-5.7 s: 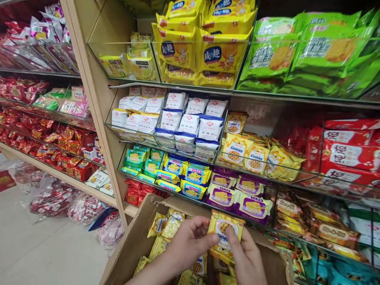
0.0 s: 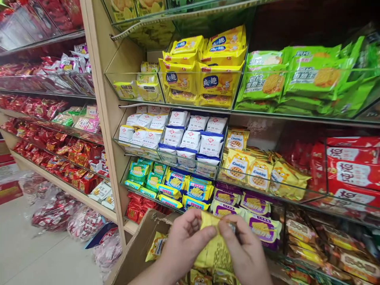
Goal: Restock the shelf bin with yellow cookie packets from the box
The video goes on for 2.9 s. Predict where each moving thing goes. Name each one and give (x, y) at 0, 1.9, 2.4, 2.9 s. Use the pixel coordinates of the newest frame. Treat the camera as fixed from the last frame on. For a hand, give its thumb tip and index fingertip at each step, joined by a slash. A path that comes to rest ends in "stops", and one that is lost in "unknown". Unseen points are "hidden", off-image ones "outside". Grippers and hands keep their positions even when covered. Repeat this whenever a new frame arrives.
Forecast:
yellow cookie packet: hidden (174, 253) (187, 263) (203, 274)
right hand: (218, 224)/(216, 227) (236, 149)/(247, 138) (234, 199)/(229, 195) (210, 270)/(204, 256)

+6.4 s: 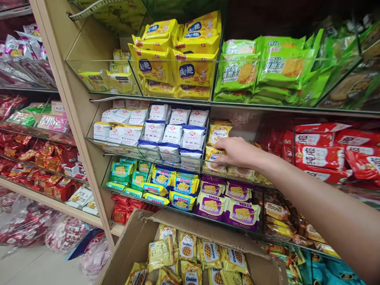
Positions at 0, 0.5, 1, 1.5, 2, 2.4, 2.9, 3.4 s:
yellow cookie packet: (160, 253) (169, 272) outside (191, 277) (179, 284) (180, 283) hidden hidden
purple and cream cracker packet: (243, 214) (243, 214) (243, 214) (243, 214) (248, 217) (224, 206) (205, 259) (218, 222)
right hand: (216, 159)/(217, 153) (218, 188)/(214, 184) unknown

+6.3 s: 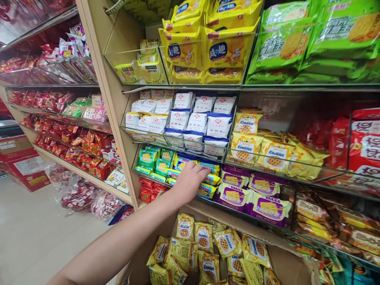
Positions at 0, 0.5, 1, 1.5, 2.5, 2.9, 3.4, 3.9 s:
blue and yellow cracker packet: (206, 169) (237, 262) (255, 250) (256, 245) (253, 248) (252, 248) stops
left hand: (200, 175)/(208, 172) (236, 241)/(234, 239) (222, 212)/(240, 213) (235, 223)/(247, 223) (232, 222)/(245, 223) (231, 220)/(241, 221) (232, 221)/(244, 224) (229, 220)/(240, 229)

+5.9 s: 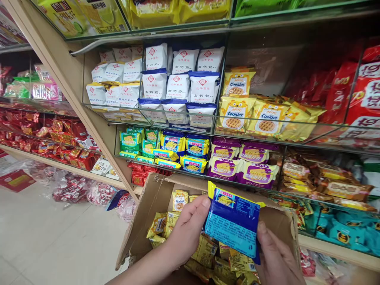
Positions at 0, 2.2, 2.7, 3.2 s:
blue and yellow cracker packet: (233, 222) (198, 146) (196, 147) (196, 142)
left hand: (211, 200)/(225, 215) (201, 150)/(203, 145) (208, 163)/(204, 140) (206, 165)/(208, 146)

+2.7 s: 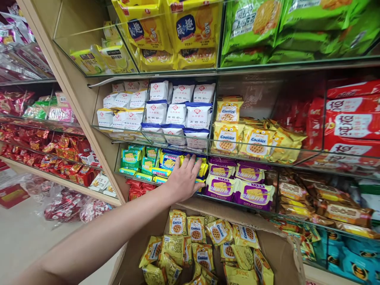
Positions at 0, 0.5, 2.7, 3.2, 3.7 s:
blue and yellow cracker packet: (195, 166) (194, 162) (187, 164) stops

